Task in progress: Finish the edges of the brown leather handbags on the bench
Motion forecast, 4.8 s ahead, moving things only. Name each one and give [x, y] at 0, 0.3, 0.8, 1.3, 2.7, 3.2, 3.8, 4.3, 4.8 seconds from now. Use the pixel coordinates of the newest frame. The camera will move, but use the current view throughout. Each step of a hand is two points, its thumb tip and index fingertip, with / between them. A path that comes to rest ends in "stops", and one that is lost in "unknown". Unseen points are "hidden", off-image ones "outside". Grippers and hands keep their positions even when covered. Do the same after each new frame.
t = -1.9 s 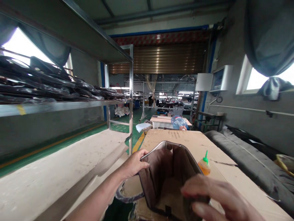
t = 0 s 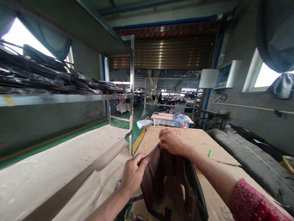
brown leather handbag: [172, 184] [172, 185] [168, 184] [173, 183] [169, 182] [162, 183] [166, 178] stops
left hand: [148, 158]/[148, 162] [149, 158]/[148, 163] [157, 153]/[155, 152] [160, 151]/[160, 150] [161, 145]/[158, 150] [143, 147]/[141, 150] [159, 153]/[159, 147] [159, 146]/[158, 147] [160, 142]/[158, 144]
right hand: [163, 144]/[163, 146] [162, 146]/[162, 146] [162, 145]/[162, 146] [172, 143]/[172, 144] [174, 135]/[172, 135] [188, 194]/[191, 166] [190, 160]/[187, 155] [186, 160]/[185, 154] [185, 152]/[184, 150]

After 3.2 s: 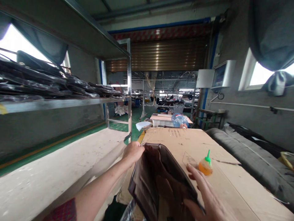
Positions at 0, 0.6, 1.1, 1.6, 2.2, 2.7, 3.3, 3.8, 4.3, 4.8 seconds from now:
brown leather handbag: [162, 186] [166, 180] [165, 180] [166, 178] [166, 178] [165, 178] [164, 178] [161, 180] stops
left hand: [141, 150]/[140, 153] [158, 155]/[158, 149] [158, 148]/[157, 150] [158, 144]/[157, 147] [158, 144]/[157, 146] [158, 144]/[156, 146] [151, 147]/[153, 142] [144, 150]/[148, 144] [147, 147]/[148, 146] [147, 147]/[147, 145]
right hand: [188, 196]/[190, 167] [189, 161]/[186, 156] [185, 161]/[184, 155] [184, 153]/[183, 151] [178, 148]/[179, 151] [167, 146]/[169, 148] [161, 146]/[161, 145] [163, 147]/[163, 146] [159, 146]/[157, 145] [160, 144]/[159, 144]

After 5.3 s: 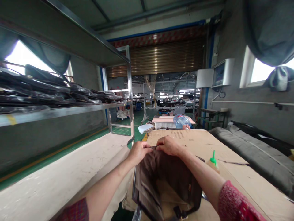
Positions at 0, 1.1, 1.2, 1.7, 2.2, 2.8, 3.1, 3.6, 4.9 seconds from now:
brown leather handbag: [167, 184] [163, 157] [163, 148] [171, 165] [158, 183] [154, 182] [156, 182] [157, 182] [159, 181]
left hand: [152, 150]/[151, 150] [139, 131]/[138, 125] [130, 131]/[129, 126] [134, 166]/[138, 157] [137, 173]/[140, 169] [139, 174]/[142, 168] [139, 172]/[143, 166] [141, 171]/[145, 164] [144, 165]/[139, 172]
right hand: [158, 149]/[157, 149] [173, 129]/[171, 129] [184, 128]/[181, 128] unknown

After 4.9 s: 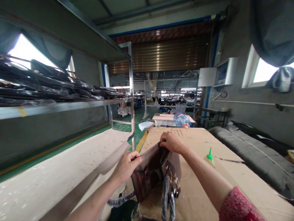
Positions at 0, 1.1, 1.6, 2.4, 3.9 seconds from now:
left hand: [143, 157]/[138, 164] [161, 149]/[161, 151] [159, 149]/[161, 149] [164, 143]/[162, 145] [152, 146]/[150, 146]
right hand: [162, 145]/[163, 145] [173, 144]/[170, 140] [175, 141]/[172, 142] [176, 141]/[174, 141] [166, 174]/[166, 154]

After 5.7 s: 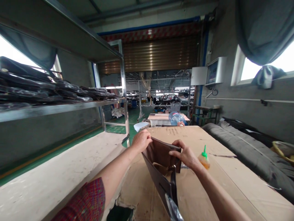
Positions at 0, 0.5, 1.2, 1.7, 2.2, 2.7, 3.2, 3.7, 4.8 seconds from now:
brown leather handbag: [162, 172] [163, 168] [164, 171] [163, 170] [163, 172] [166, 179] [161, 183] [157, 184] [156, 183]
left hand: [151, 140]/[149, 142] [150, 140]/[147, 142] [150, 139]/[147, 141] [149, 139]/[147, 141] [149, 138]/[147, 140] [146, 151]/[149, 145] [147, 148]/[149, 144] [148, 146]/[147, 145] [153, 144]/[150, 146]
right hand: [170, 152]/[173, 148] [172, 146]/[174, 143] [169, 141]/[170, 142] [163, 141]/[166, 141] [154, 141]/[156, 140] [163, 145]/[165, 146] [162, 147]/[161, 143] [158, 144]/[157, 143] [159, 134]/[159, 136]

